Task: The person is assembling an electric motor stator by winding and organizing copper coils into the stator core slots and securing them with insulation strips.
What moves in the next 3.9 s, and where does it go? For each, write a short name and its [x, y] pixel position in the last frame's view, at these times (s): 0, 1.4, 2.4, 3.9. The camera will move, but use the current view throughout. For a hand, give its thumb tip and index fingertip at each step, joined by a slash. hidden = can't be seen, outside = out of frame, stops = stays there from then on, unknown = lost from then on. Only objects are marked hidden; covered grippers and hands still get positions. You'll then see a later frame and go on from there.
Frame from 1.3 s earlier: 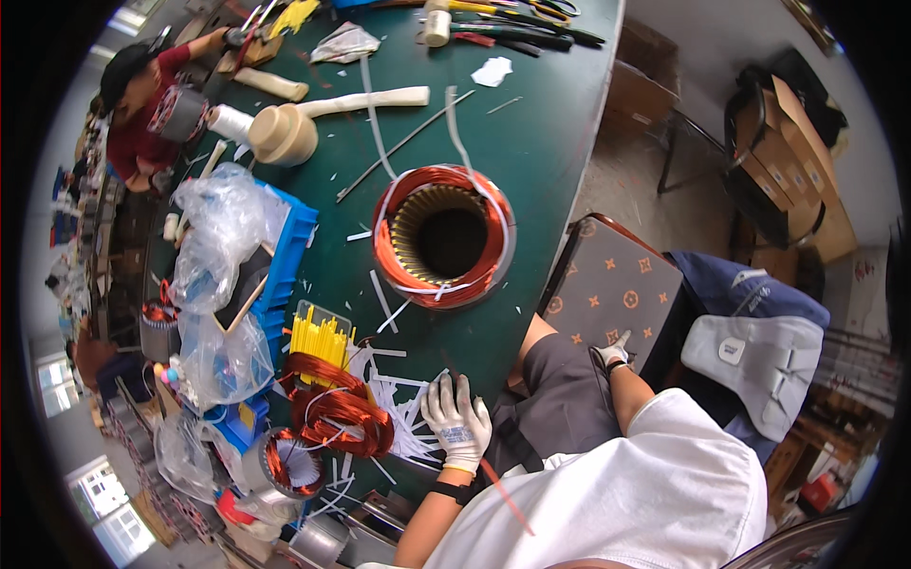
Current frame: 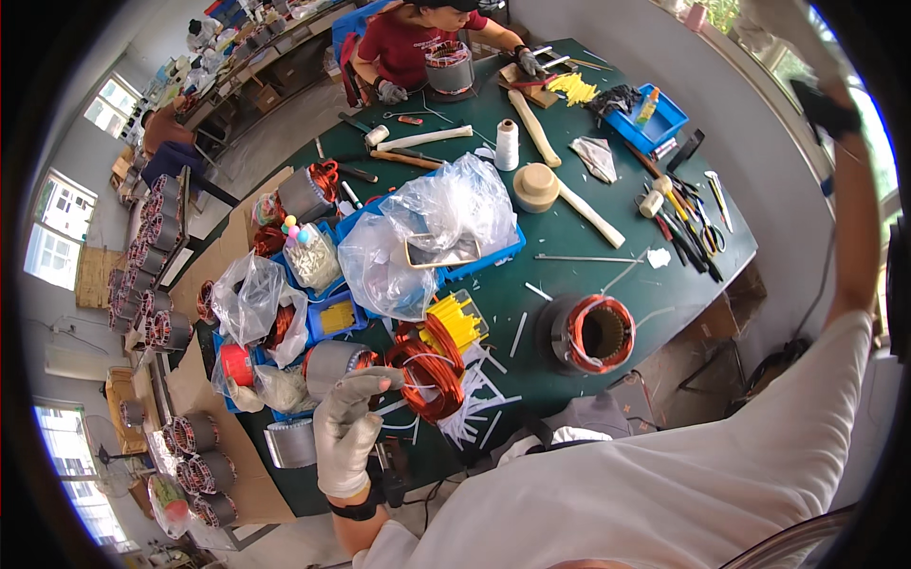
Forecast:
white thread spool: [507, 145] outside [506, 159] [512, 157]
white binding string: hidden [277, 55] [356, 369] [556, 457]
left hand: [388, 415]/[390, 381] [168, 215]/[203, 178] unknown

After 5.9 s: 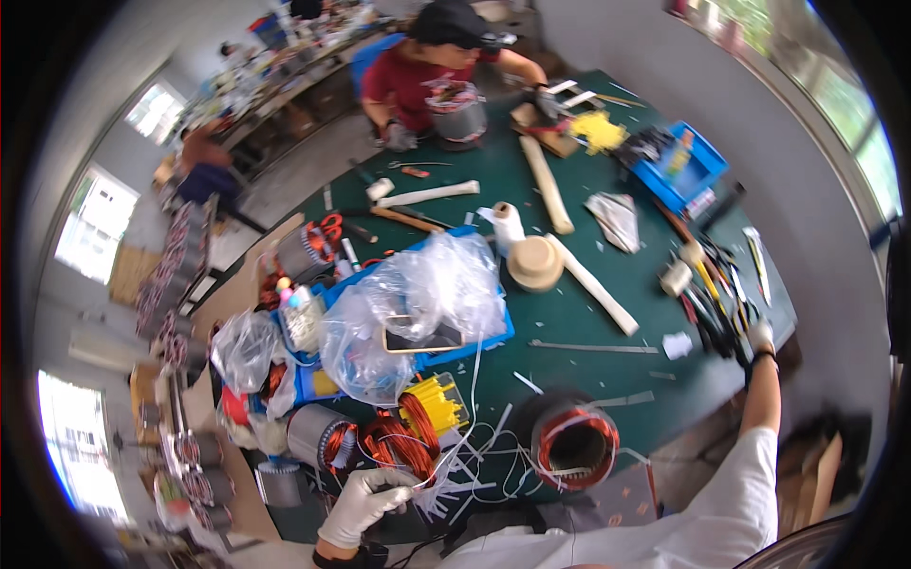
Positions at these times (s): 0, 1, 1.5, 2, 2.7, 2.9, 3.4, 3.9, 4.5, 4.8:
white binding string: [453, 458] [379, 483] [319, 497] [353, 478] [410, 430] [418, 425] [410, 418] [368, 342] [342, 445] [327, 468]
yellow-handled scissors: [742, 307] outside [379, 554] [389, 532] [465, 503] [473, 481] [448, 519] hidden [752, 340] [740, 324]
left hand: [408, 490]/[413, 488] [328, 465]/[336, 458] [311, 505]/[315, 503] [334, 467]/[342, 469] [399, 435]/[398, 443] [410, 429]/[409, 434] [400, 425]/[406, 427] [251, 252]/[263, 248] [148, 462]/[154, 457] [138, 463]/[142, 473]
right hand: [752, 327]/[760, 315] [705, 549]/[664, 530] [384, 565]/outside [396, 545]/[392, 538] [471, 523]/[432, 510] [456, 501]/[442, 471] [457, 547]/[437, 511] [860, 416]/[773, 401] [745, 334]/[756, 345] [758, 326]/[763, 315]

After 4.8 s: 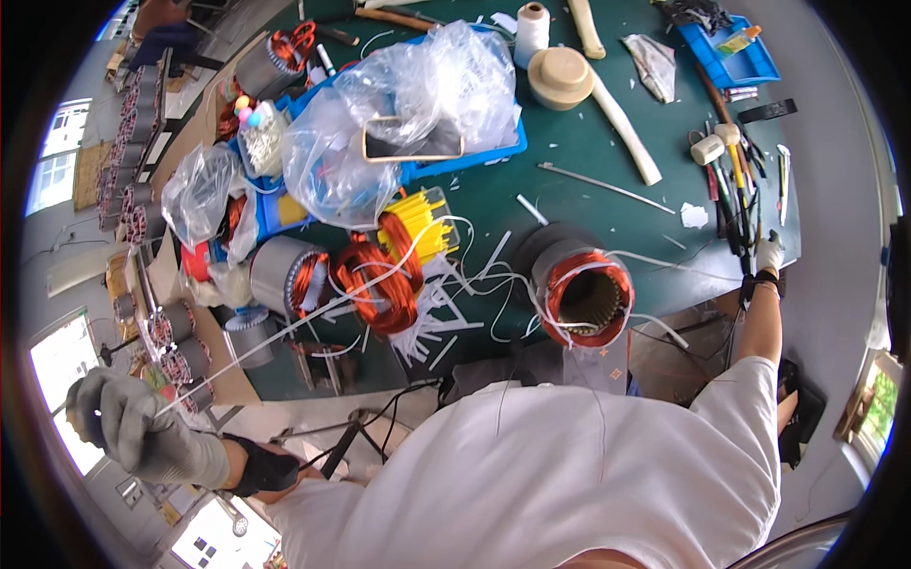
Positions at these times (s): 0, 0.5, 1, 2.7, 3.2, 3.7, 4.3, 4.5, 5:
white binding string: [292, 327] [312, 515] [534, 563] hidden [589, 436] [614, 362] [634, 351] [642, 359] [659, 344]
copper wire lacing needle: hidden hidden hidden hidden hidden [616, 357] [635, 367] [642, 363] [659, 312]
right hand: [765, 238]/[772, 232] [556, 433]/[548, 412] [680, 477]/[682, 462] [728, 266]/[723, 252] [655, 318]/[656, 299] [636, 357]/[637, 342] [650, 350]/[636, 336] [651, 356]/[642, 350] [676, 328]/[668, 321]

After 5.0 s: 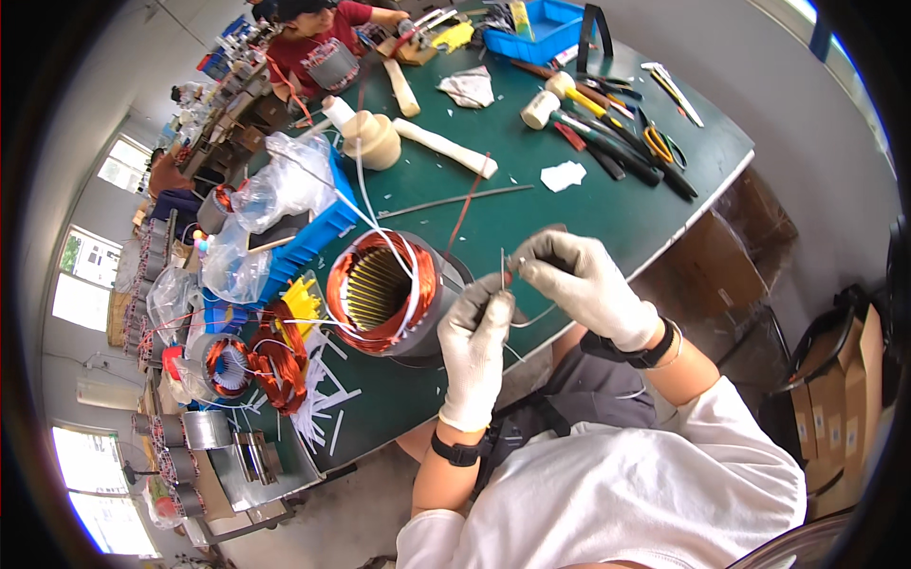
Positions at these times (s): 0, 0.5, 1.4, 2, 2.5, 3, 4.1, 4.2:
white binding string: [534, 319] [540, 297] [530, 305] [458, 391] [507, 406] [528, 398] [510, 401] [510, 402]
copper wire lacing needle: [503, 270] [506, 256] [527, 305] [265, 429] [494, 402] [513, 384] [506, 377] [506, 378]
left hand: [504, 297]/[508, 281] [508, 278]/[510, 262] [517, 323]/[525, 305] [279, 432]/[280, 426] [510, 403]/[508, 397] [512, 389]/[514, 368] [494, 432]/[497, 348] [494, 433]/[497, 347]
right hand: [529, 270]/[517, 273] [524, 246]/[513, 250] [550, 289]/[545, 293] [650, 326]/[648, 319] [528, 398]/[507, 388] [544, 355]/[529, 352] [523, 377]/[505, 362] [522, 378]/[503, 362]

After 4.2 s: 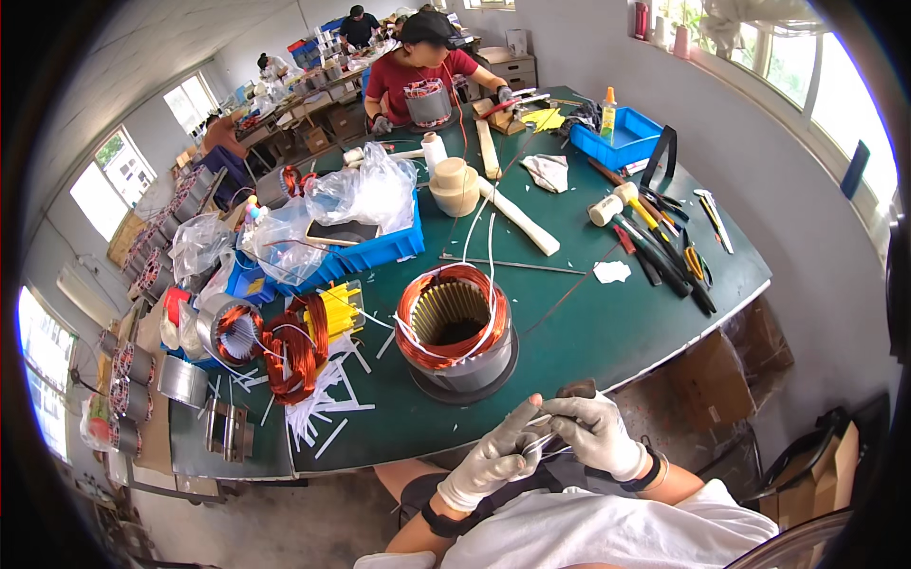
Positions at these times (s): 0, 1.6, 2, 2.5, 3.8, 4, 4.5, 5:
white binding string: [538, 442] [524, 356] [518, 358] [526, 427] [538, 414] [535, 396] [563, 374] [551, 357]
copper wire lacing needle: [541, 421] [791, 233] hidden hidden [540, 392] [549, 385] [576, 359] [563, 336]
left hand: [522, 464]/[537, 394] [232, 420]/[235, 416] [189, 409]/[190, 409] [196, 420]/[193, 423] [515, 406]/[519, 401] [513, 407]/[517, 407] [520, 398]/[526, 397] [525, 365]/[542, 358]
right hand: [553, 424]/[541, 407] [813, 204]/[807, 188] [842, 216]/[837, 202] [841, 233]/[835, 221] [546, 400]/[542, 390] [555, 391]/[551, 382] [578, 366]/[576, 364] [576, 338]/[569, 337]

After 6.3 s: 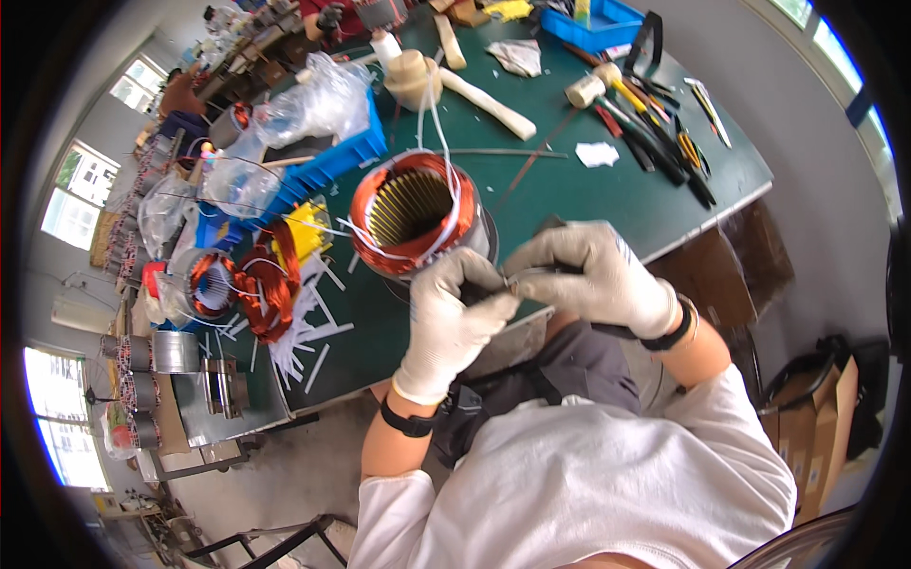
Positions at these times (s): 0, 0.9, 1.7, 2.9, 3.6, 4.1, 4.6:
white binding string: [512, 287] [506, 264] [513, 260] [527, 274] [636, 239] [641, 227] [593, 320]
copper wire lacing needle: [510, 282] [507, 256] [516, 259] [534, 266] hidden hidden hidden
small red-handled tool: [608, 121] [608, 121] [608, 121] [608, 121] [600, 114] [595, 110] [574, 336]
left hand: [518, 292]/[496, 294] [504, 258]/[512, 259] [506, 269]/[507, 270] [515, 286]/[516, 276] [557, 282]/[554, 280] [554, 281]/[550, 278] [515, 329]/[515, 323]
right hand: [527, 294]/[517, 274] [522, 254]/[517, 244] [528, 264]/[522, 261] [543, 268]/[542, 256] [605, 122]/[605, 126] [601, 122]/[608, 118] [579, 361]/[569, 356]

